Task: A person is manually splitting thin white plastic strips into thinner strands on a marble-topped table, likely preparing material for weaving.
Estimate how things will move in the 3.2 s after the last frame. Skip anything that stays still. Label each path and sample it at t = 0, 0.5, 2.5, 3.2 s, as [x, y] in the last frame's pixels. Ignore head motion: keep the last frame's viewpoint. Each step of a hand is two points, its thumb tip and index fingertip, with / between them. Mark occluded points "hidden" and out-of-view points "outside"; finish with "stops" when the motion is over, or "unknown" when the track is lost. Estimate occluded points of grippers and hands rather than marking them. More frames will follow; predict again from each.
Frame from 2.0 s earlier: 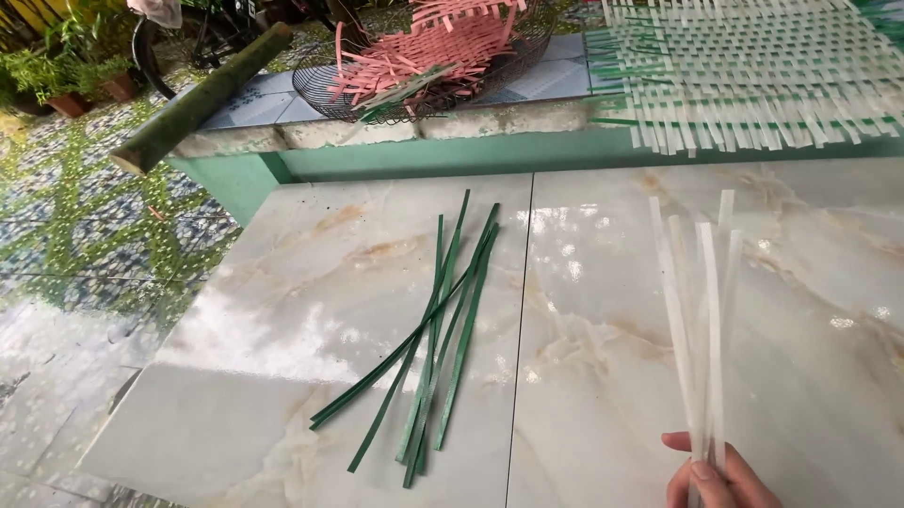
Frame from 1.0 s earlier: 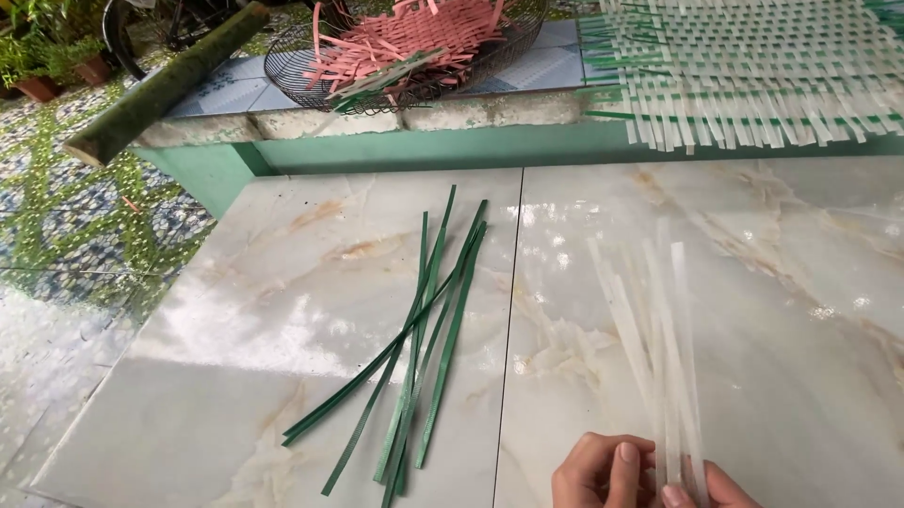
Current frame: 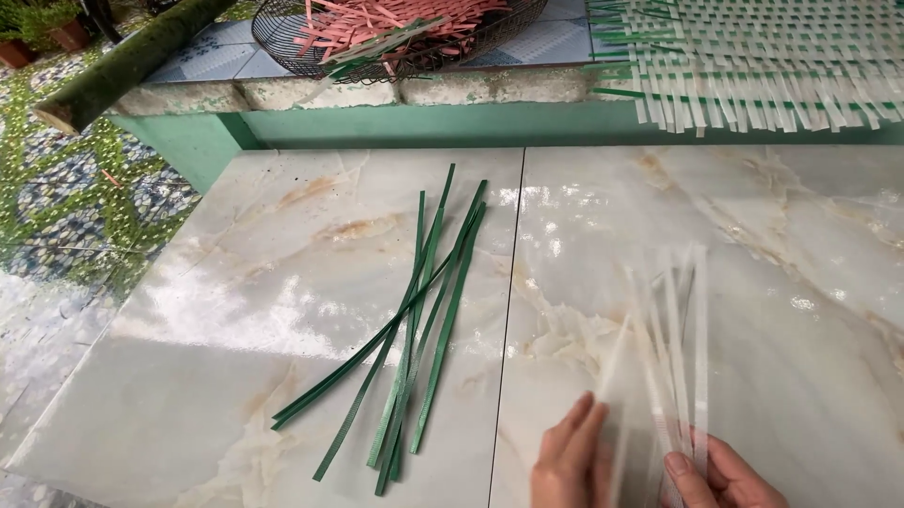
bunch of white plastic strips: [671, 409] [661, 419] [656, 393] [667, 401]
left hand: [600, 443]/[601, 405] [588, 471]/[624, 437] [588, 452]/[596, 429] [613, 467]/[587, 418]
right hand: [674, 456]/[667, 423] [661, 457]/[678, 420] [696, 460]/[694, 431] [713, 460]/[724, 440]

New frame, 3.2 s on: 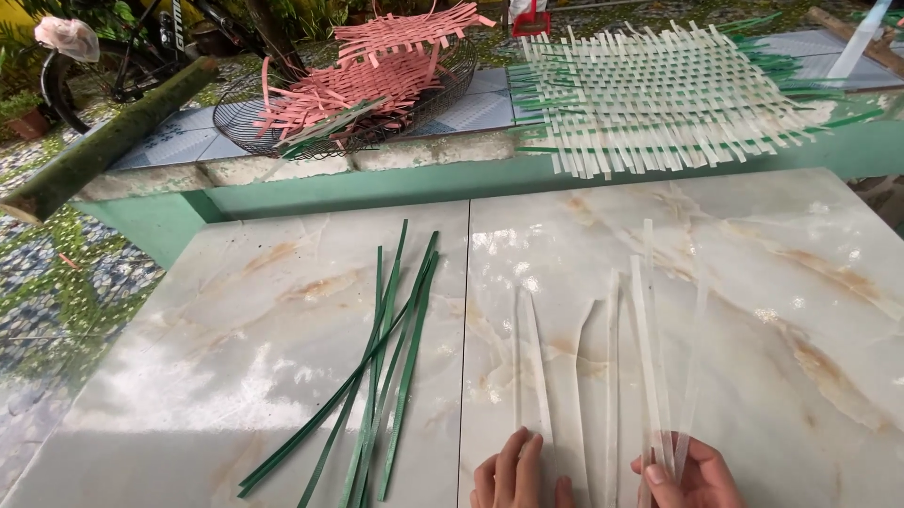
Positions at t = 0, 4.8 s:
bunch of white plastic strips: [607, 416] [611, 437]

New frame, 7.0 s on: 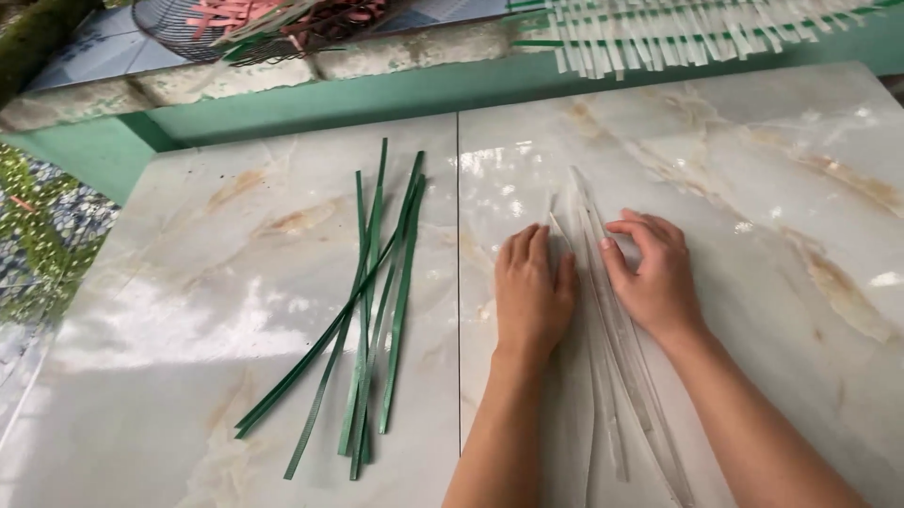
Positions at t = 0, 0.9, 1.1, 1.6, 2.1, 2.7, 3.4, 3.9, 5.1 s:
bunch of white plastic strips: [610, 339] [601, 355] [607, 353] [610, 347] [607, 352] [608, 349] [603, 341] [603, 336] [605, 333]
left hand: [569, 255]/[545, 228] [572, 263]/[560, 250] [573, 258]/[563, 250] [580, 256]/[556, 227] [581, 262]/[555, 229] [576, 263]/[562, 237] [574, 249]/[567, 247] [559, 246]/[570, 250] [571, 253]/[578, 269]
right hand: [603, 242]/[611, 226] [590, 277]/[586, 257] [588, 283]/[583, 254] [598, 272]/[596, 226] [589, 276]/[598, 236] [598, 273]/[603, 274] [625, 253]/[616, 235] [615, 255]/[604, 242] [597, 274]/[589, 236]

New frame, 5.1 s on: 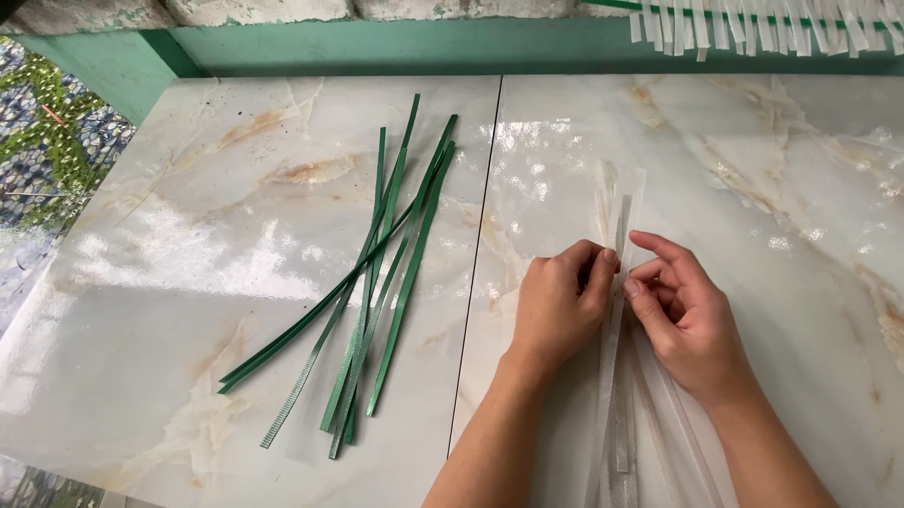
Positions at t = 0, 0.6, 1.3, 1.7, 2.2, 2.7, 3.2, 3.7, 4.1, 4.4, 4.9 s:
left hand: [607, 257]/[611, 275] [596, 253]/[583, 284] [599, 257]/[581, 289] [599, 263]/[586, 291] [602, 264]/[589, 293] [602, 265]/[586, 294] [602, 267]/[588, 294] [607, 260]/[585, 291] [596, 238]/[572, 277] [584, 233]/[588, 273] [574, 230]/[590, 265]
right hand: [633, 286]/[631, 240] [641, 284]/[628, 237] [631, 288]/[626, 240] [628, 291]/[628, 236] [629, 287]/[633, 233] [628, 288]/[628, 238] [628, 289]/[627, 238] [628, 287]/[636, 234] [613, 310]/[610, 326] [604, 304]/[602, 336] [596, 302]/[592, 336]

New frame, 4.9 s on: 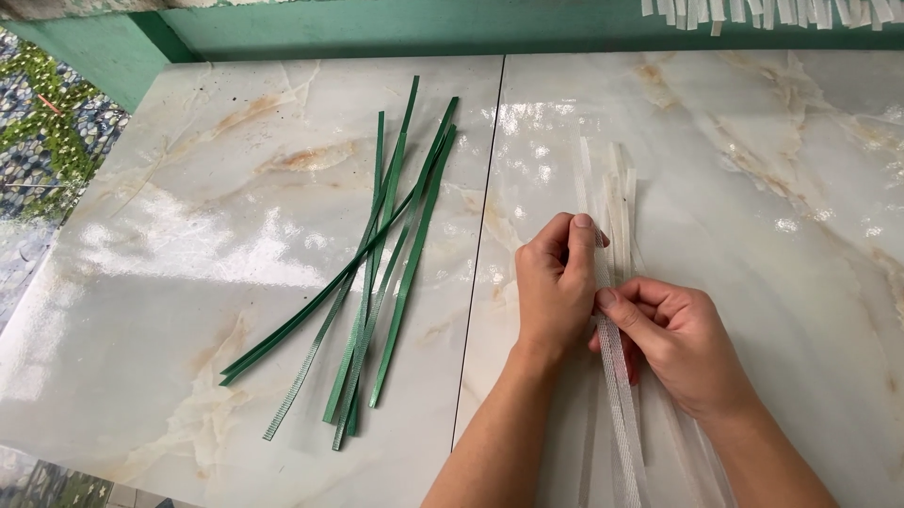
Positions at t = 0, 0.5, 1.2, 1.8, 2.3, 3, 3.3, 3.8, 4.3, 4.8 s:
pair of translucent white plastic strips: [610, 336] [609, 338] [589, 332] [581, 326] [583, 326] [573, 321] [570, 320] [569, 321] [651, 282] [790, 245]
left hand: [582, 217]/[599, 254] [578, 212]/[596, 250] [512, 192]/[537, 212] [525, 193]/[548, 208] [525, 194]/[547, 210] [506, 196]/[546, 208] [502, 197]/[542, 208] [498, 196]/[539, 211] [515, 196]/[579, 216] [687, 319]/[675, 333]
right hand: [604, 293]/[600, 328] [601, 295]/[599, 330] [583, 324]/[588, 356] [584, 317]/[592, 354] [581, 316]/[576, 348] [580, 335]/[591, 366] [577, 340]/[590, 371] [577, 342]/[589, 373] [657, 276]/[638, 292] [792, 232]/[769, 252]

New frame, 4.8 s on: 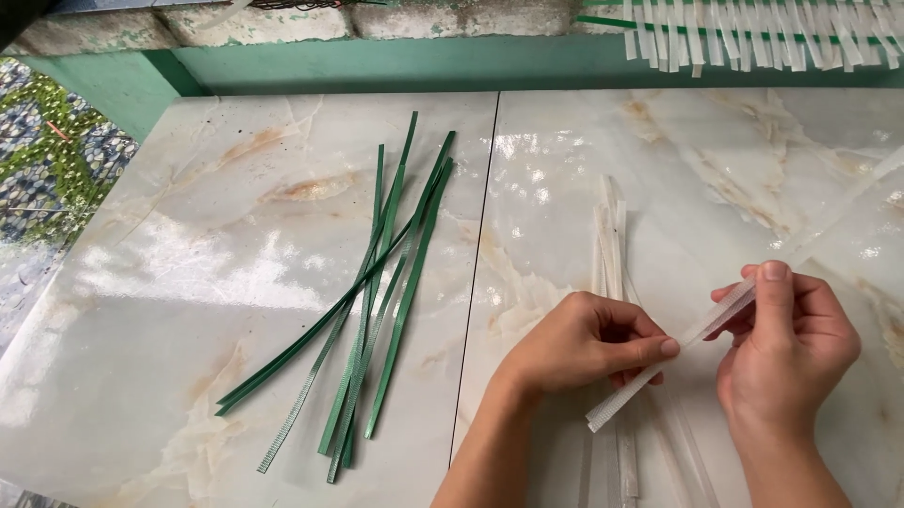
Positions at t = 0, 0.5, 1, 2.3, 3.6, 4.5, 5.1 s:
pair of translucent white plastic strips: [770, 277] [756, 274] [757, 274] [789, 265] [682, 157] [593, 252] [576, 294]
left hand: [674, 349]/[664, 363] [661, 343]/[659, 358] [671, 374]/[662, 374] [668, 398]/[645, 408] [655, 303]/[623, 308] [599, 253]/[615, 264] [490, 226]/[504, 228]
right hand: [772, 263]/[753, 282] [755, 261]/[735, 282] [760, 261]/[741, 282] [795, 257]/[775, 276] [660, 307]/[653, 314] [628, 339]/[626, 360] [653, 354]/[652, 375]

